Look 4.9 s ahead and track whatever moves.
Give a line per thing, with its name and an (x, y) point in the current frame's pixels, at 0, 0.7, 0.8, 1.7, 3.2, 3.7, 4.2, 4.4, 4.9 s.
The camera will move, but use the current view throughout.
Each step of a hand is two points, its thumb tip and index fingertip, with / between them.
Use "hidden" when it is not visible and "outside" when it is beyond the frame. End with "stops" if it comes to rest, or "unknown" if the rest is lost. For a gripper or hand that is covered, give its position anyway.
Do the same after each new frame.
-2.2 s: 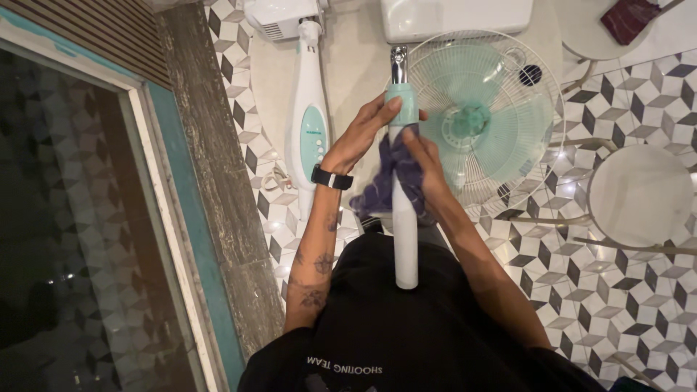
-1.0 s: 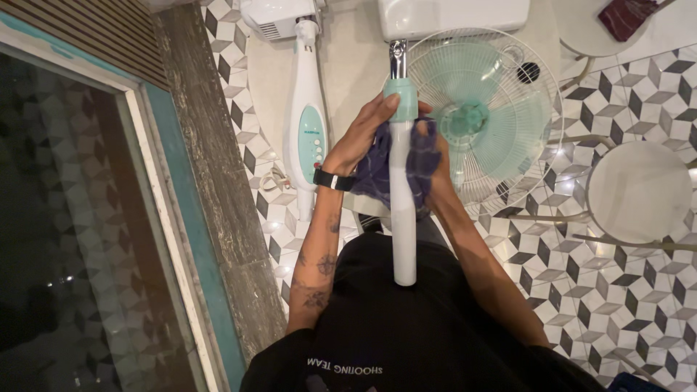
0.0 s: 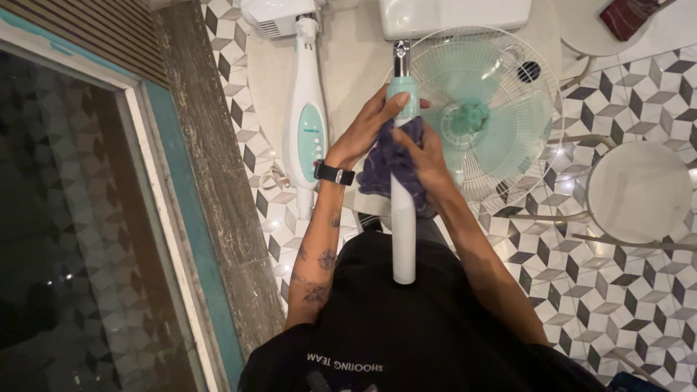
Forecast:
white fan pole with mint collar: (403, 169) (399, 166) (399, 167) (398, 165) (461, 149) (455, 152) (454, 157) (448, 159) (446, 149)
purple checked cloth: (392, 166) (392, 191) (390, 175) (399, 190) (446, 177) (450, 187) (444, 188) (443, 216) (443, 167)
left hand: (403, 97)/(417, 89) (399, 96)/(411, 99) (398, 98)/(411, 98) (400, 94)/(424, 105) (465, 60)/(475, 77) (449, 64)/(468, 69) (455, 68)/(465, 59) (441, 65)/(447, 65) (437, 42)/(464, 54)
right hand: (396, 131)/(397, 126) (395, 158)/(393, 153) (400, 134)/(394, 142) (419, 147)/(404, 155) (446, 153)/(450, 143) (460, 142)/(435, 156) (443, 173)/(457, 149) (442, 191)/(440, 178) (454, 129)/(441, 142)

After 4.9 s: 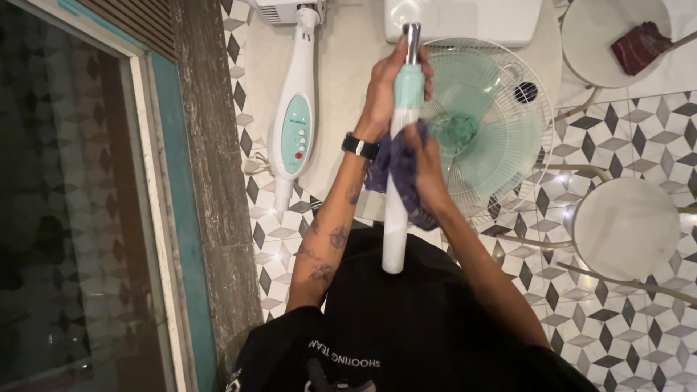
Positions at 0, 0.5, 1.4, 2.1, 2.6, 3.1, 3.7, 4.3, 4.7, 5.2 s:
white fan pole with mint collar: (402, 150) (386, 157) (400, 161) (403, 171) (399, 172) (404, 164) (396, 165) (375, 143) (369, 128) (369, 127)
purple checked cloth: (401, 169) (386, 222) (390, 194) (405, 172) (396, 180) (400, 206) (389, 211) (385, 200) (390, 210) (380, 195)
left hand: (399, 43)/(426, 59) (373, 54)/(400, 66) (405, 67)/(421, 84) (407, 71)/(426, 88) (400, 73)/(418, 89) (408, 70)/(428, 87) (400, 75)/(415, 77) (360, 55)/(371, 54) (336, 36)/(356, 30) (334, 37)/(347, 32)
right hand: (413, 132)/(402, 144) (383, 198)/(383, 195) (389, 168)/(397, 155) (407, 117)/(393, 128) (392, 142)/(392, 151) (406, 152)/(387, 168) (379, 189)/(391, 176) (392, 171)/(382, 180) (385, 174)/(385, 183) (368, 177)/(395, 138)

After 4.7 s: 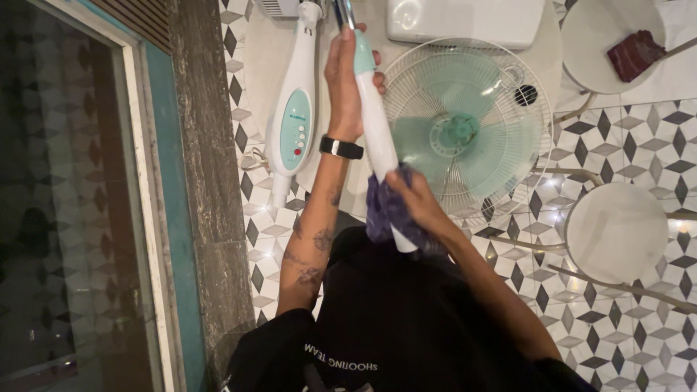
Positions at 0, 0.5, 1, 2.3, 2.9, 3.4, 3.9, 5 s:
white fan pole with mint collar: (375, 126) (375, 126) (386, 133) (387, 138) (382, 142) (391, 139) (385, 144) (393, 148)
purple checked cloth: (392, 210) (383, 194) (398, 195) (392, 181) (402, 219) (394, 183) (394, 193) (398, 177)
left hand: (346, 32)/(366, 27) (344, 33)/(356, 29) (347, 44)/(375, 37) (348, 57)/(377, 50) (333, 57)/(362, 49) (359, 57)/(391, 44) (351, 64)/(371, 57) (360, 69)/(381, 64)
right hand: (388, 174)/(388, 183) (372, 176)/(400, 138) (408, 136)/(390, 152) (390, 148)/(393, 153) (405, 161)/(386, 181) (393, 133)/(391, 153) (392, 153)/(393, 166) (394, 133)/(396, 145)

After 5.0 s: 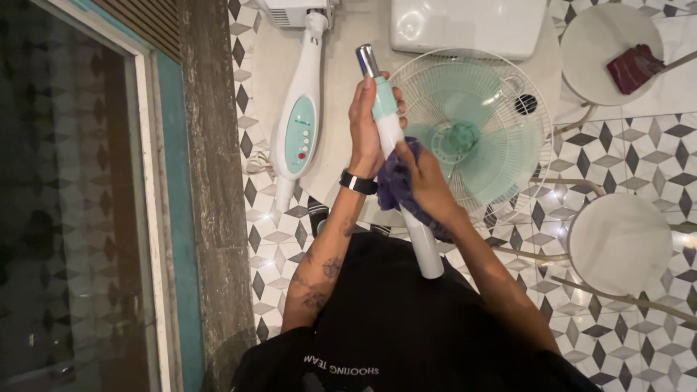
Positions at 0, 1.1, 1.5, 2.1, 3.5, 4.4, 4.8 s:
white fan pole with mint collar: (396, 158) (381, 152) (378, 152) (389, 158) (378, 150) stops
purple checked cloth: (401, 186) (388, 194) (390, 220) (392, 198) (391, 206) (387, 204) (391, 222)
left hand: (366, 82)/(387, 76) (338, 78)/(357, 69) (333, 76)/(355, 66) (352, 80)/(380, 73) (324, 79)/(346, 70) (335, 80)/(358, 71) (330, 78)/(356, 69)
right hand: (398, 144)/(399, 155) (375, 178)/(402, 134) (390, 199)/(397, 182) (383, 171)/(391, 152) (381, 200)/(404, 156) (376, 189)/(403, 148) (398, 193)/(395, 188)

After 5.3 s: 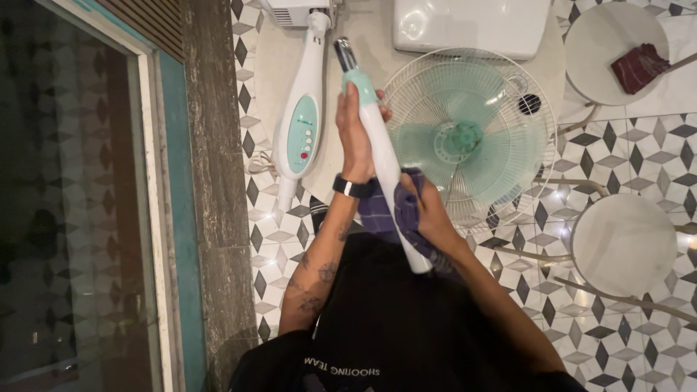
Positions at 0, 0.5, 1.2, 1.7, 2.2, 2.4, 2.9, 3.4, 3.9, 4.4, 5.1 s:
white fan pole with mint collar: (384, 157) (377, 144) (381, 157) (361, 138) (387, 157) (389, 156) (365, 142) (381, 151) (389, 158) (373, 144) (377, 144)
purple checked cloth: (396, 213) (390, 208) (391, 213) (387, 214) (398, 204) (391, 189) (388, 223) (392, 210) (398, 209) (403, 222) (392, 217)
left hand: (347, 86)/(364, 83) (330, 80)/(352, 73) (332, 86)/(367, 72) (302, 78)/(333, 57) (340, 91)/(374, 78) (345, 95)/(376, 84) (305, 79)/(335, 59) (329, 88)/(359, 79) (342, 90)/(376, 77) (311, 81)/(341, 63) (322, 76)/(356, 58)
right hand: (402, 178)/(399, 189) (381, 188)/(403, 155) (399, 163)/(393, 176) (374, 202)/(395, 160) (400, 153)/(393, 174) (382, 160)/(400, 134) (379, 208)/(385, 178) (393, 181)/(401, 175) (397, 165)/(394, 178) (387, 215)/(410, 168) (394, 169)/(387, 183)

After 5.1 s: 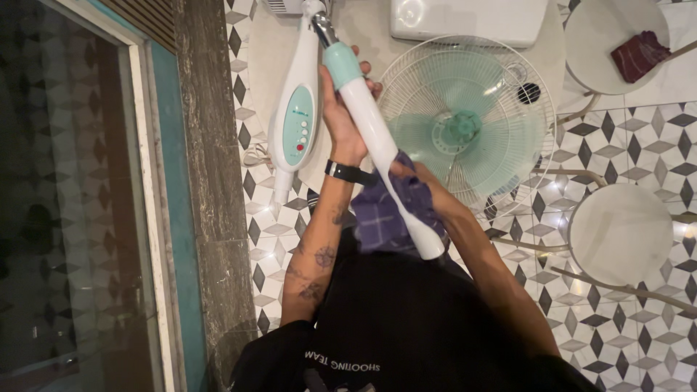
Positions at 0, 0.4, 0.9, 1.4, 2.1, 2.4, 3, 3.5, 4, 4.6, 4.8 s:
white fan pole with mint collar: (376, 137) (349, 127) (356, 132) (387, 150) (381, 145) (393, 150) (397, 156) (409, 164) (378, 146) (363, 141) (367, 142)
purple checked cloth: (392, 211) (402, 214) (398, 237) (396, 188) (394, 219) (399, 188) (399, 214) (403, 174) (393, 211) (398, 234) (395, 222)
left hand: (318, 68)/(353, 48) (271, 67)/(299, 40) (288, 67)/(324, 41) (341, 87)/(373, 74) (328, 77)/(360, 60) (353, 88)/(384, 83) (352, 81)/(385, 74) (372, 91)/(408, 98) (324, 81)/(357, 74) (297, 76)/(327, 54) (309, 79)/(339, 57)
right hand: (393, 163)/(387, 177) (385, 208)/(404, 166) (395, 202)/(396, 198) (390, 156)/(394, 149) (399, 179)/(396, 190) (392, 153)/(398, 145) (408, 159)/(396, 171) (396, 139)/(406, 137) (384, 183)/(386, 175) (391, 208)/(386, 199) (401, 183)/(404, 189)

